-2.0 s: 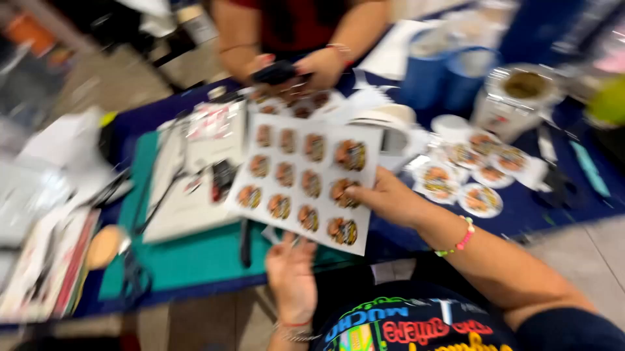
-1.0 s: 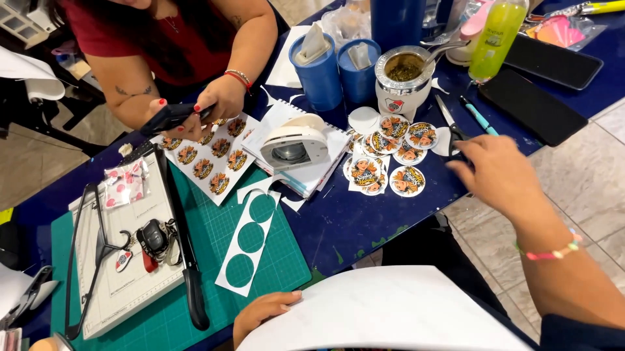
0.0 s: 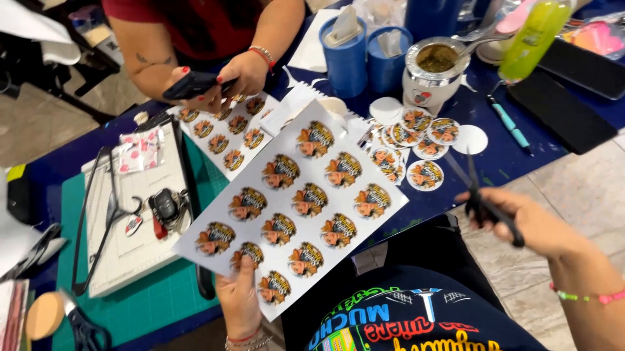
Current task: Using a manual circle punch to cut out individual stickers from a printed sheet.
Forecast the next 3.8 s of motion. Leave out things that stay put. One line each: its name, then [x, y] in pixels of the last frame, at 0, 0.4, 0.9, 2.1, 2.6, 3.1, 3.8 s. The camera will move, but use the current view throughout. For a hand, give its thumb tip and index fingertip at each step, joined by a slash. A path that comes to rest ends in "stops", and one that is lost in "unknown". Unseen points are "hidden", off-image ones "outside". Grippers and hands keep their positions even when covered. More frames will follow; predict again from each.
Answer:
large printed sticker sheet: [291, 213] [298, 213] [303, 213] [307, 217] [316, 223] [314, 224] [325, 236]
black-handled scissors: [478, 198] [428, 228] [431, 229] [430, 230] [427, 224] [426, 227] [423, 221]
left hand: [246, 258]/[230, 241] [251, 260]/[232, 241] [253, 262]/[233, 242] [262, 258]/[246, 234] [265, 259]/[258, 285] [263, 258]/[253, 237] [268, 261]/[265, 243]
right hand: [498, 231]/[459, 200] [444, 266]/[415, 233] [443, 268]/[418, 233] [427, 262]/[425, 227] [425, 256]/[423, 221] [421, 259]/[423, 223] [416, 250]/[421, 197]

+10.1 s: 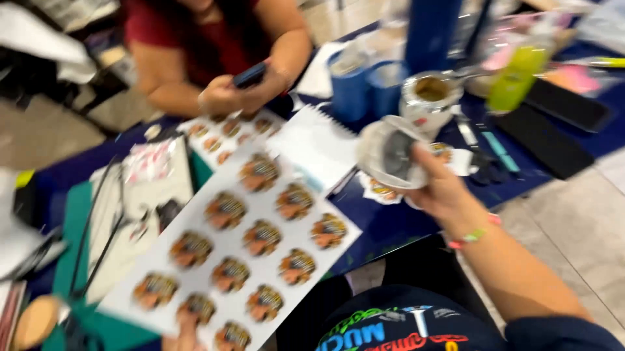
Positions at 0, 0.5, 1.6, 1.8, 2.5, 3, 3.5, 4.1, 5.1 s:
large printed sticker sheet: hidden [275, 261] [304, 256] stops
white circle punch: [394, 154] [406, 224] [393, 262] [394, 262] [392, 262] stops
right hand: [411, 145]/[392, 138] [419, 206]/[408, 197] [404, 227]/[392, 214] [405, 226]/[393, 212] [405, 229]/[392, 211] [405, 231]/[394, 213] [401, 229]/[396, 214] stops

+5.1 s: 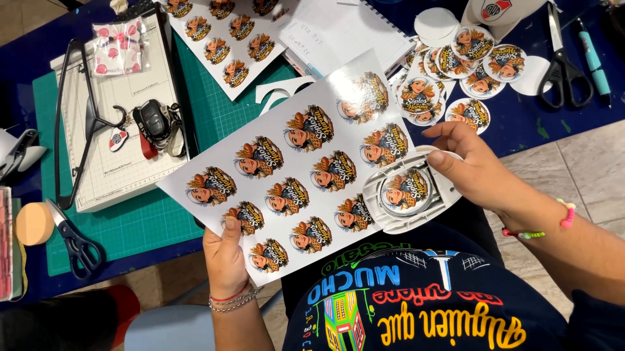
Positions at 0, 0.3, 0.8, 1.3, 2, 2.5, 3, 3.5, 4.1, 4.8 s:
large printed sticker sheet: [305, 176] [305, 177] [305, 177] [306, 177] [307, 178] [287, 148] [202, 5] outside [260, 15] outside
white circle punch: [410, 191] [410, 192] [411, 191] [412, 191] [410, 192] [404, 166] [306, 35] [335, 66] [350, 79] [354, 65]
left hand: [231, 220]/[225, 192] [231, 220]/[226, 193] [232, 220]/[225, 193] [233, 220]/[226, 193] [233, 220]/[226, 193] [245, 218]/[255, 168] [353, 67]/[309, 8] [362, 78]/[336, 46] [378, 92]/[366, 64] [388, 90]/[357, 46]
right hand: [431, 154]/[427, 134] [431, 154]/[426, 136] [432, 152]/[427, 136] [432, 153]/[428, 136] [431, 156]/[432, 139] [436, 115]/[427, 105] outside outside/[339, 13] outside/[362, 37] outside

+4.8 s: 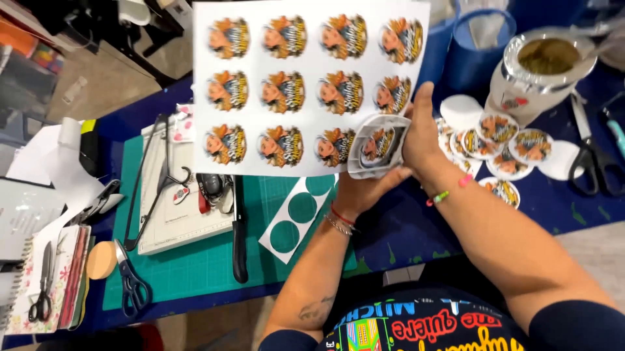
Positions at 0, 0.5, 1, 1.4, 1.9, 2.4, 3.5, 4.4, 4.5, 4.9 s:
large printed sticker sheet: [308, 90] [300, 28] [382, 41] [389, 51] [388, 93] [390, 105] [371, 46] [273, 73] [275, 74] [278, 86]
white circle punch: [378, 146] [338, 132] [346, 129] [359, 131] [356, 132] [359, 132] [352, 126] [331, 146] [335, 144] [339, 146]
left hand: [408, 167]/[381, 131] [351, 162]/[324, 125] [290, 135]/[326, 110] [295, 142]/[336, 126] [286, 144]/[323, 155] [295, 140]/[336, 150] [311, 148]/[323, 118] [280, 146]/[309, 123] [284, 145]/[314, 125] [288, 154]/[328, 126]
right hand: [429, 86]/[379, 95] [348, 152]/[353, 132] [337, 153]/[354, 154] [366, 160]/[377, 159] [364, 164]/[374, 165] [362, 167]/[363, 158] [349, 153]/[357, 135] [408, 183]/[408, 177] [408, 189]/[406, 181] [414, 192]/[412, 193]

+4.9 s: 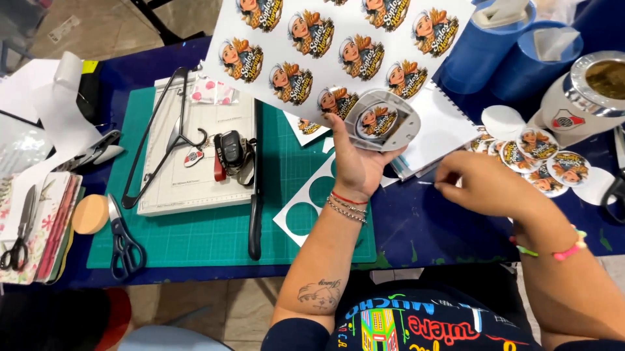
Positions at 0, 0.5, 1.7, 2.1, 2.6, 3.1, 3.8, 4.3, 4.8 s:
large printed sticker sheet: [332, 44] [349, 67] [343, 94] [338, 95] [339, 95] [344, 95] [351, 96] stops
white circle punch: [382, 122] [388, 126] [397, 128] [400, 128] [400, 128] [404, 128] stops
left hand: [330, 119]/[370, 101] [349, 123]/[381, 109] [360, 127]/[391, 115] [365, 126]/[392, 114] [365, 126]/[388, 114] [371, 128]/[384, 118] [371, 128]/[380, 119] stops
right hand: [443, 185]/[441, 185] [422, 126]/[416, 122] [425, 119]/[420, 118] [425, 117]/[422, 117] [427, 116]/[424, 118] [430, 116]/[425, 116] [439, 113]/[428, 115] stops

